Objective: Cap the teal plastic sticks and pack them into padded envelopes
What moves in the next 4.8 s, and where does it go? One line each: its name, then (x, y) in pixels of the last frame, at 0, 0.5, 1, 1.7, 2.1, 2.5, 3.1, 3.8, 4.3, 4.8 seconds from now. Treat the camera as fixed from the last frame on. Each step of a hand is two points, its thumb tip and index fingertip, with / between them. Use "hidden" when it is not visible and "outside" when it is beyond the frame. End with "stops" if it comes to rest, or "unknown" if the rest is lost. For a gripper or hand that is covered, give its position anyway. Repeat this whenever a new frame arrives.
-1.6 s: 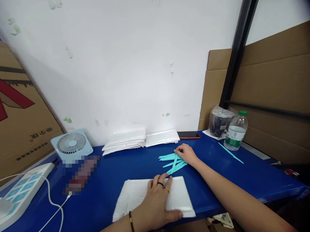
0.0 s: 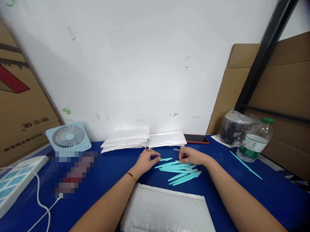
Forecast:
teal plastic stick: hidden hidden (174, 166) (162, 156) hidden hidden hidden hidden hidden hidden
teal plastic stick: hidden hidden hidden hidden hidden (170, 171) (170, 169) (164, 156) hidden hidden
teal plastic stick: hidden hidden hidden hidden hidden hidden hidden (176, 166) (170, 166) (166, 161)
left hand: (160, 158)/(161, 157) (156, 157)/(157, 157) (159, 158)/(159, 157) (160, 160)/(160, 154) (162, 157)/(163, 155) (162, 157)/(161, 161) (157, 156)/(159, 153) (157, 157)/(156, 159) (166, 167)/(164, 165) (163, 163)/(161, 162)
right hand: (180, 162)/(181, 162) (183, 155)/(184, 156) (187, 166)/(187, 164) (184, 156)/(185, 155) (183, 163)/(184, 162) (180, 159)/(180, 160) (183, 169)/(184, 167) (183, 155)/(184, 156) (180, 165)/(179, 164) (188, 160)/(188, 159)

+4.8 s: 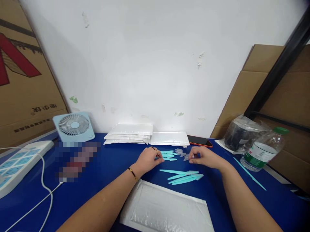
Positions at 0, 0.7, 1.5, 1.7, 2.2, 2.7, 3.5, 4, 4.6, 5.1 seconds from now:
teal plastic stick: (173, 172) (170, 165) hidden hidden hidden hidden hidden hidden hidden hidden
teal plastic stick: hidden (181, 174) (167, 170) (170, 166) hidden hidden hidden hidden hidden hidden
teal plastic stick: hidden hidden (182, 178) (182, 178) (176, 174) (169, 165) (169, 164) hidden hidden hidden
teal plastic stick: (187, 180) (187, 180) (187, 180) (187, 180) (187, 180) (187, 180) (187, 180) (173, 171) (173, 169) hidden
clear plastic cap: hidden hidden hidden hidden hidden hidden hidden (181, 172) (192, 168) (192, 168)
left hand: (164, 161)/(162, 160) (160, 163)/(159, 165) (167, 169)/(165, 169) (165, 169)/(163, 169) (168, 167)/(166, 164) (164, 166)/(162, 167) (163, 165)/(162, 167) (171, 173)/(170, 169) (171, 168)/(168, 151) (172, 176)/(170, 157)
right hand: (190, 161)/(190, 160) (180, 166)/(181, 166) (180, 167)/(179, 167) (182, 165)/(181, 165) (189, 173)/(188, 171) (184, 164)/(184, 165) (184, 163)/(184, 163) (182, 173)/(183, 172) (193, 156)/(191, 157) (190, 155)/(188, 156)

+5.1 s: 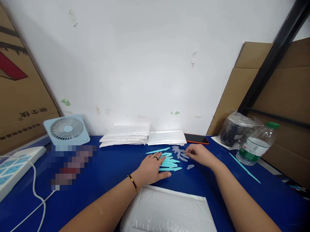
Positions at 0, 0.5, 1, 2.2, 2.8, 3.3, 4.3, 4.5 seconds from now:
left hand: (170, 176)/(167, 157) (152, 153)/(154, 153) (151, 151)/(152, 154) (150, 151)/(151, 153) (155, 158)/(155, 158) (155, 158)/(154, 158) (158, 158)/(157, 160) (158, 160)/(157, 161)
right hand: (187, 153)/(186, 155) (177, 146)/(174, 147) (177, 148)/(175, 149) (170, 148)/(167, 149) (178, 153)/(176, 153) (175, 155)/(174, 155) stops

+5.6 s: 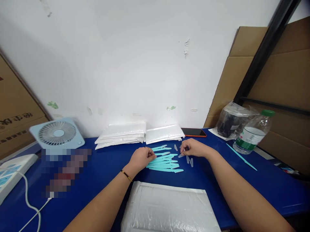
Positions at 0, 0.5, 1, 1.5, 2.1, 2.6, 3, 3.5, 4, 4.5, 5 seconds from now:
clear plastic cap: (181, 155) (179, 153) (179, 155) (172, 153) hidden hidden hidden hidden hidden hidden hidden
clear plastic cap: hidden hidden hidden hidden hidden hidden hidden hidden hidden (180, 147) (174, 149)
left hand: (156, 157)/(154, 159) (156, 158)/(154, 159) (155, 157)/(153, 158) (154, 155)/(153, 156) (154, 157)/(152, 160) (156, 151)/(155, 155) (158, 149)/(160, 157) (158, 149)/(161, 157) (154, 150)/(155, 153) (159, 162)/(158, 163) (154, 152)/(154, 154)
right hand: (182, 156)/(182, 155) (182, 154)/(182, 153) (181, 158)/(182, 156) (174, 152)/(174, 153) (185, 141)/(178, 142) (178, 144)/(174, 144) (180, 135)/(179, 134) (176, 137)/(175, 138) (180, 139)/(178, 139) (181, 148)/(181, 148) (176, 150)/(173, 147)

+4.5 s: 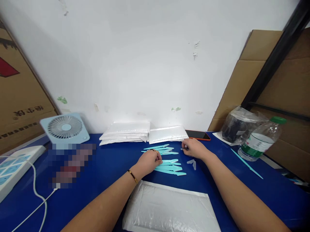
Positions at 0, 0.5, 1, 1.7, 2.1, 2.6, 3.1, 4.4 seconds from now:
clear plastic cap: (184, 149) (178, 150) (174, 146) (185, 140) (179, 142) (183, 141) (174, 148) hidden
left hand: (162, 161)/(160, 163) (157, 152)/(157, 154) (157, 151)/(158, 152) (158, 152)/(158, 154) (157, 151)/(158, 152) (157, 150)/(158, 151) (158, 150)/(158, 152) (159, 155)/(158, 157)
right hand: (185, 150)/(184, 149) (179, 151)/(177, 148) (176, 149)/(174, 145) (185, 141)/(185, 138) (181, 141)/(183, 139) (184, 138)/(184, 139) (175, 142)/(176, 145) (184, 156)/(183, 155)

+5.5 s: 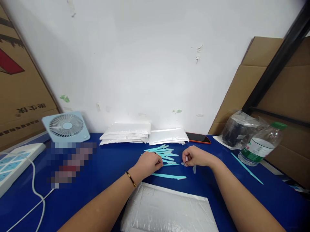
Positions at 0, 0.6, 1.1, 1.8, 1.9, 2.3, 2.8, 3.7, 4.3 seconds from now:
bunch of teal plastic sticks: hidden hidden hidden hidden hidden (165, 156) (168, 160) (195, 161) (205, 181)
teal plastic stick: (169, 176) (169, 176) (173, 173) (173, 172) (171, 170) hidden hidden hidden hidden
clear plastic cap: (195, 169) (195, 169) (189, 172) (181, 170) (178, 169) hidden hidden hidden hidden
left hand: (162, 165)/(161, 168) (162, 160)/(161, 162) (167, 174)/(165, 173) (166, 174)/(165, 172) (165, 172)/(165, 171) (164, 170)/(160, 149) (164, 166)/(165, 160) (184, 159)/(184, 151) (197, 180)/(191, 171)
right hand: (186, 166)/(186, 165) (180, 161)/(177, 161) (193, 174)/(189, 170) (186, 171)/(183, 170) (183, 170)/(179, 170) (177, 170)/(168, 146) (172, 167)/(169, 160) (193, 162)/(193, 152) (210, 201)/(208, 185)

